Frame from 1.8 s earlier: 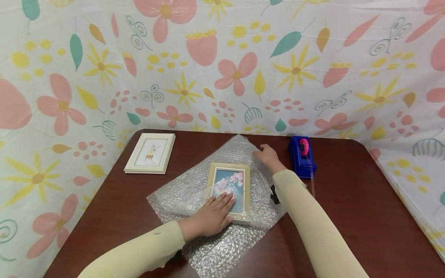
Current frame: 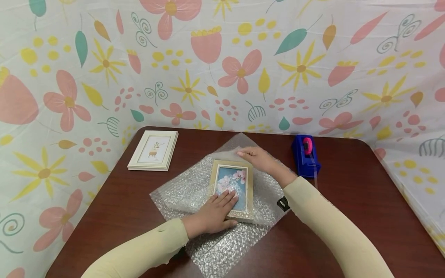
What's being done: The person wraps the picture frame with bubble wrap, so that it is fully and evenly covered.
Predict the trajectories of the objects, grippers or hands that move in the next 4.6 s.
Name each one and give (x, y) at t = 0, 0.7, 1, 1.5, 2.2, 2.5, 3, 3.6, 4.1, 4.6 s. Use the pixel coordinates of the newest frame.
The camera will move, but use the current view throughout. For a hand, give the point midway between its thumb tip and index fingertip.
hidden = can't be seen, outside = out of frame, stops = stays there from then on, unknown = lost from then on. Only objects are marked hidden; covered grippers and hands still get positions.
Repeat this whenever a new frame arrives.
right hand: (245, 154) (240, 178) (238, 184) (237, 188) (236, 195) (238, 199) (239, 198) (264, 169) (280, 170) (288, 177)

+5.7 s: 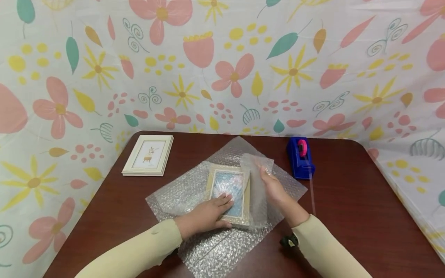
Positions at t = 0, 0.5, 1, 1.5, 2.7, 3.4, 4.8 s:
left hand: (240, 213) (239, 213) (239, 213) (239, 213) (259, 226) (252, 231) (243, 180)
right hand: (265, 165) (238, 168) (231, 170) (228, 172) (229, 185) (230, 184) (231, 189)

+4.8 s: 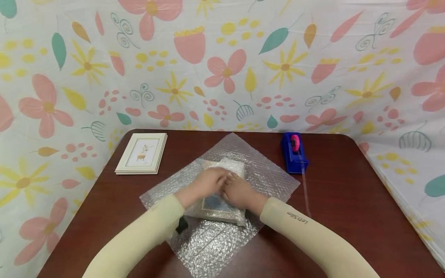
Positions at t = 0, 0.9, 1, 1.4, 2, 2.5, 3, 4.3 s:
left hand: (237, 177) (238, 162) (236, 163) (235, 164) (215, 162) (178, 197) (172, 211) (198, 200)

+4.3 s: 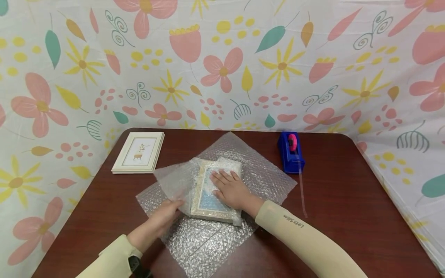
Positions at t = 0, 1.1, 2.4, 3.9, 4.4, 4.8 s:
clear bubble wrap sheet: (206, 190) (218, 191) stops
left hand: (194, 200) (221, 196) (232, 196) stops

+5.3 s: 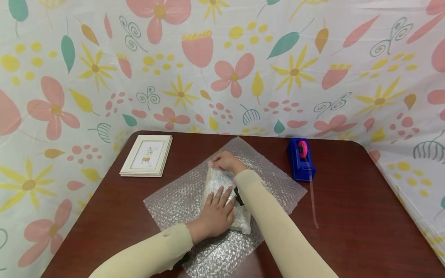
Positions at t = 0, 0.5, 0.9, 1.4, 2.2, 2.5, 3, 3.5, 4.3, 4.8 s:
right hand: (218, 164) (219, 164) (221, 169) (242, 196) (248, 203) (247, 204) (301, 173) (316, 174) (313, 178) (311, 180)

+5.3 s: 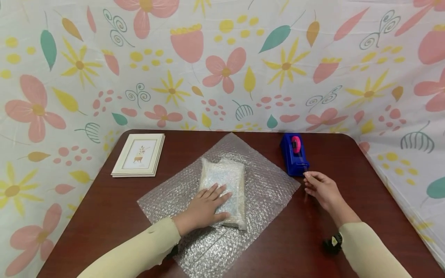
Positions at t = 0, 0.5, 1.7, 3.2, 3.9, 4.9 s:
strip of clear pinkish tape: (307, 193) (304, 195) (215, 186) (218, 183) (222, 183) (225, 183)
right hand: (313, 173) (306, 167) (218, 182) (212, 181) (227, 183) (229, 182)

